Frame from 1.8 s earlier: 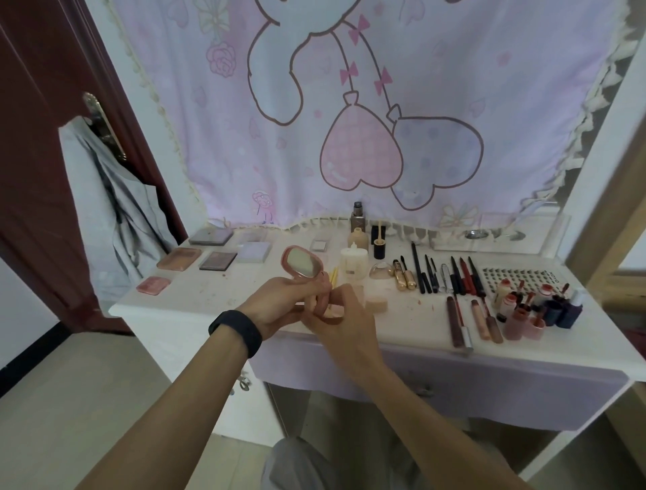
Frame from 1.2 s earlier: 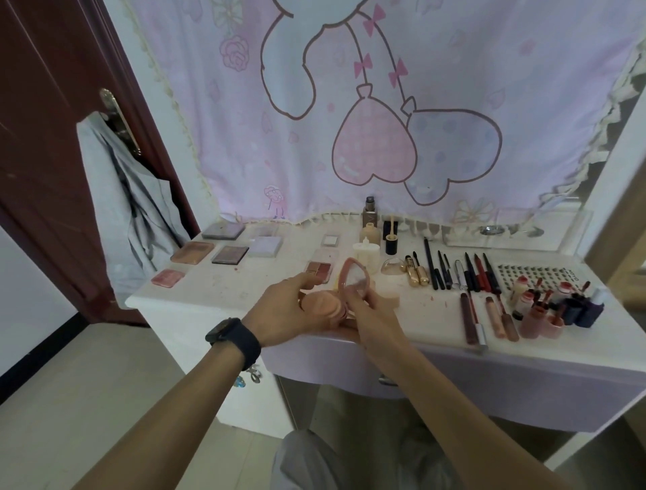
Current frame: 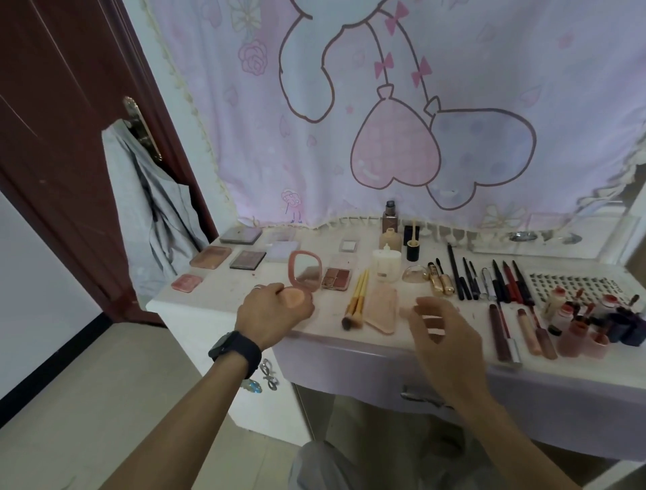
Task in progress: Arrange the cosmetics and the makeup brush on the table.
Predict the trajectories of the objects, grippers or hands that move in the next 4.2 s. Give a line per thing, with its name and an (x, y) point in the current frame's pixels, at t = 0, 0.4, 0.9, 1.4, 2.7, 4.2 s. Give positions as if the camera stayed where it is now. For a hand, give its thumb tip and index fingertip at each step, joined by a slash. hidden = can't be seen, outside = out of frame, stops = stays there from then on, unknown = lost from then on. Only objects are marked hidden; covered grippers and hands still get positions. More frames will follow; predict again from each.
round pink mirrored powder compact: (300, 286) (313, 295) (321, 296) (327, 295) stops
small square pink blush: (187, 283) (187, 283) (187, 283) (187, 283) (194, 282) (407, 324)
left hand: (314, 301)/(293, 304) (326, 304)/(291, 290) (335, 304)/(305, 295) (339, 306)/(308, 298) (198, 286)/(199, 286) (421, 338)/(400, 294)
right hand: (409, 314)/(414, 298) (427, 337)/(438, 322) (425, 339)/(440, 323) (425, 341)/(438, 325) (238, 312)/(241, 290) (419, 330)/(406, 323)

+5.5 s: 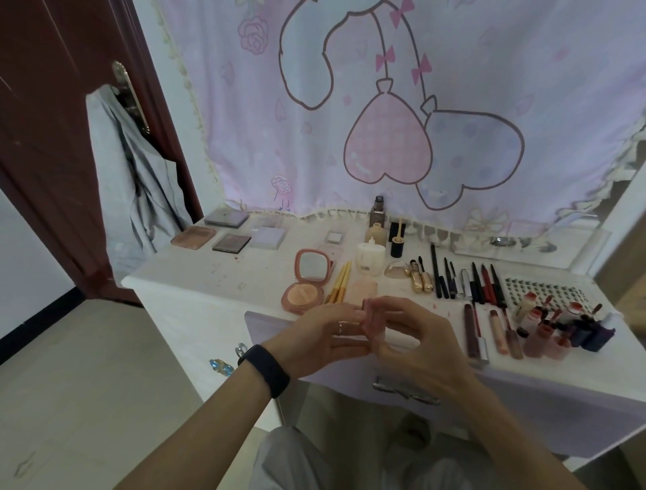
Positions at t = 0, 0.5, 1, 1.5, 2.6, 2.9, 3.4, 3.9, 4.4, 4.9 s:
small square pink blush: (372, 320) (371, 317) (370, 312) (357, 307) (288, 266) (276, 229) (307, 233) stops
left hand: (369, 314)/(379, 317) (376, 317)/(373, 303) (372, 308)/(371, 294) (345, 295)/(357, 291) (304, 273)/(293, 269) (286, 215)/(274, 232) (317, 227)/(301, 228) (320, 229)/(304, 231) (284, 239)/(272, 239) (286, 243)/(268, 231)
right hand: (366, 338)/(368, 301) (377, 323)/(369, 298) (376, 316)/(369, 288) (392, 289)/(382, 287) (380, 300)/(375, 291) (375, 312)/(396, 296) (379, 310)/(404, 288) (382, 311)/(403, 291) (385, 314)/(407, 302) (386, 313)/(406, 303)

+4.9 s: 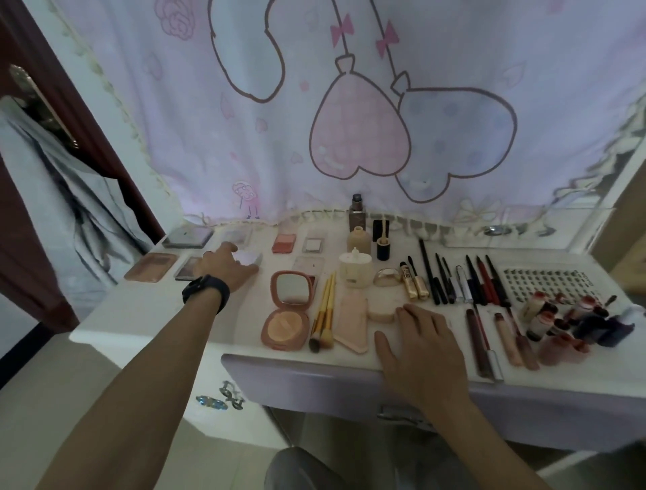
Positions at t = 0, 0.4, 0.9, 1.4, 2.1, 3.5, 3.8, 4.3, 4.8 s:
white rectangular mirrored compact: (247, 258) (230, 254) (330, 338) (351, 345) (358, 384) (357, 397) (351, 384) (340, 361) (342, 354)
left hand: (258, 261)/(236, 250) (238, 261)/(212, 238) (353, 360)/(316, 294) (376, 374)/(339, 297) (356, 360)/(348, 324) (352, 361)/(343, 322) (354, 360)/(338, 320) (332, 333)/(331, 310) (308, 327)/(325, 315)
right hand: (382, 334)/(402, 316) (387, 329)/(394, 305) (358, 334)/(350, 326) (372, 339)/(355, 338) (355, 411)/(349, 332) (351, 376)/(335, 341) (354, 385)/(327, 356) (342, 351)/(332, 321) (353, 315)/(342, 328)

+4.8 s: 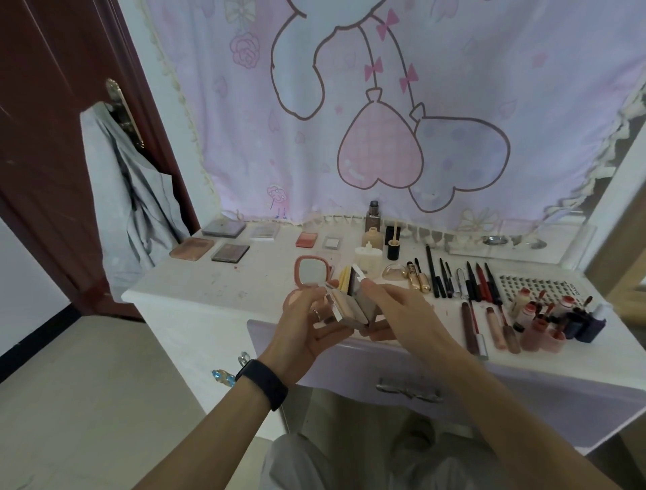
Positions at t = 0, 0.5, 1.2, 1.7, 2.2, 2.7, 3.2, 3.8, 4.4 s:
white rectangular mirrored compact: (353, 303) (365, 308) (365, 311) (361, 319) (356, 329) (325, 335) (250, 263) (288, 247) (293, 246)
left hand: (327, 289)/(340, 285) (366, 320)/(353, 291) (353, 325)/(339, 297) (354, 336)/(347, 304) (355, 365)/(343, 304) (331, 373)/(330, 308) (271, 293)/(246, 263) (298, 260)/(273, 260) (298, 269)/(274, 251)
right hand: (364, 279)/(353, 294) (379, 273)/(368, 291) (382, 285)/(370, 300) (382, 293)/(370, 308) (376, 297)/(358, 314) (342, 302)/(332, 317) (393, 309)/(394, 296) (406, 334)/(415, 313) (398, 325)/(417, 318)

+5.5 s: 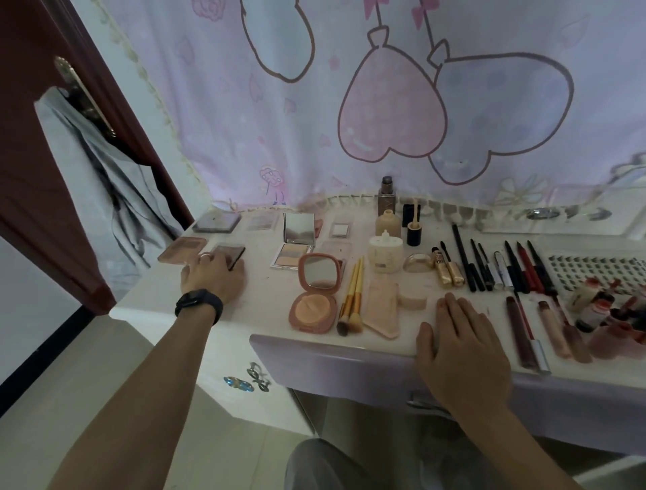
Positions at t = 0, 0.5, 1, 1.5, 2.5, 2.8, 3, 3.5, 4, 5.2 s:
black nine-pan eyeshadow palette: (228, 256) (210, 279) (266, 295) (407, 348) (404, 358) (386, 359) (381, 369) (349, 376) (251, 305) (275, 299)
left hand: (236, 262)/(227, 263) (218, 290)/(201, 281) (269, 313)/(242, 290) (411, 382)/(386, 303) (424, 400)/(397, 311) (387, 380)/(364, 309) (379, 398)/(356, 315) (368, 398)/(350, 318) (269, 303)/(254, 295) (293, 293)/(269, 295)
right hand: (428, 329)/(449, 311) (428, 329)/(448, 310) (428, 326)/(446, 307) (420, 340)/(409, 337) (418, 355)/(398, 354) (416, 334)/(398, 339) (428, 330)/(399, 345) (379, 335)/(367, 342) (451, 340)/(458, 319) (426, 349)/(461, 320)

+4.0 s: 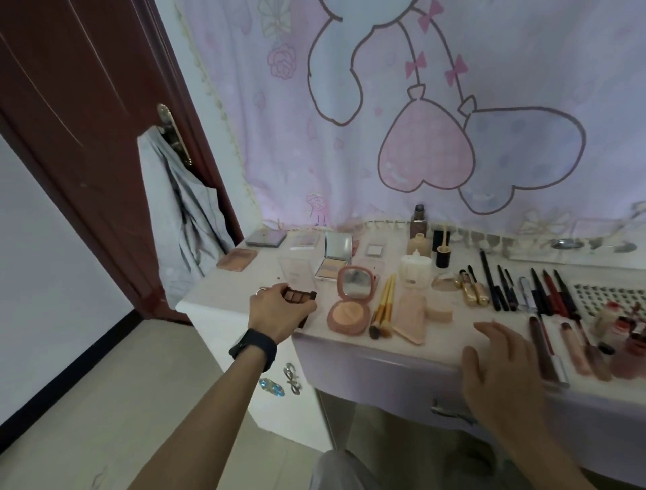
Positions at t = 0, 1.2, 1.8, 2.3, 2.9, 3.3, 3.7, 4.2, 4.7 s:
black nine-pan eyeshadow palette: (298, 302) (316, 302) (312, 305) stops
translucent white eyeshadow palette: (305, 239) (305, 239) (305, 239) (303, 239) (279, 247) (348, 251) (435, 313) (442, 328) (441, 337)
left hand: (313, 302)/(299, 297) (332, 299)/(309, 300) (286, 247)/(290, 238) (309, 247)/(296, 253) (288, 251)/(271, 249) (351, 271)/(325, 243) (447, 344)/(419, 279) (463, 359)/(432, 290) (459, 375)/(439, 304)
right hand: (473, 349)/(481, 331) (450, 355)/(485, 335) (442, 343)/(484, 331) (445, 338)/(484, 325) (447, 342)/(484, 327) (448, 330)/(460, 310) (456, 322)/(450, 312) (452, 325)/(433, 327) (443, 339)/(426, 338)

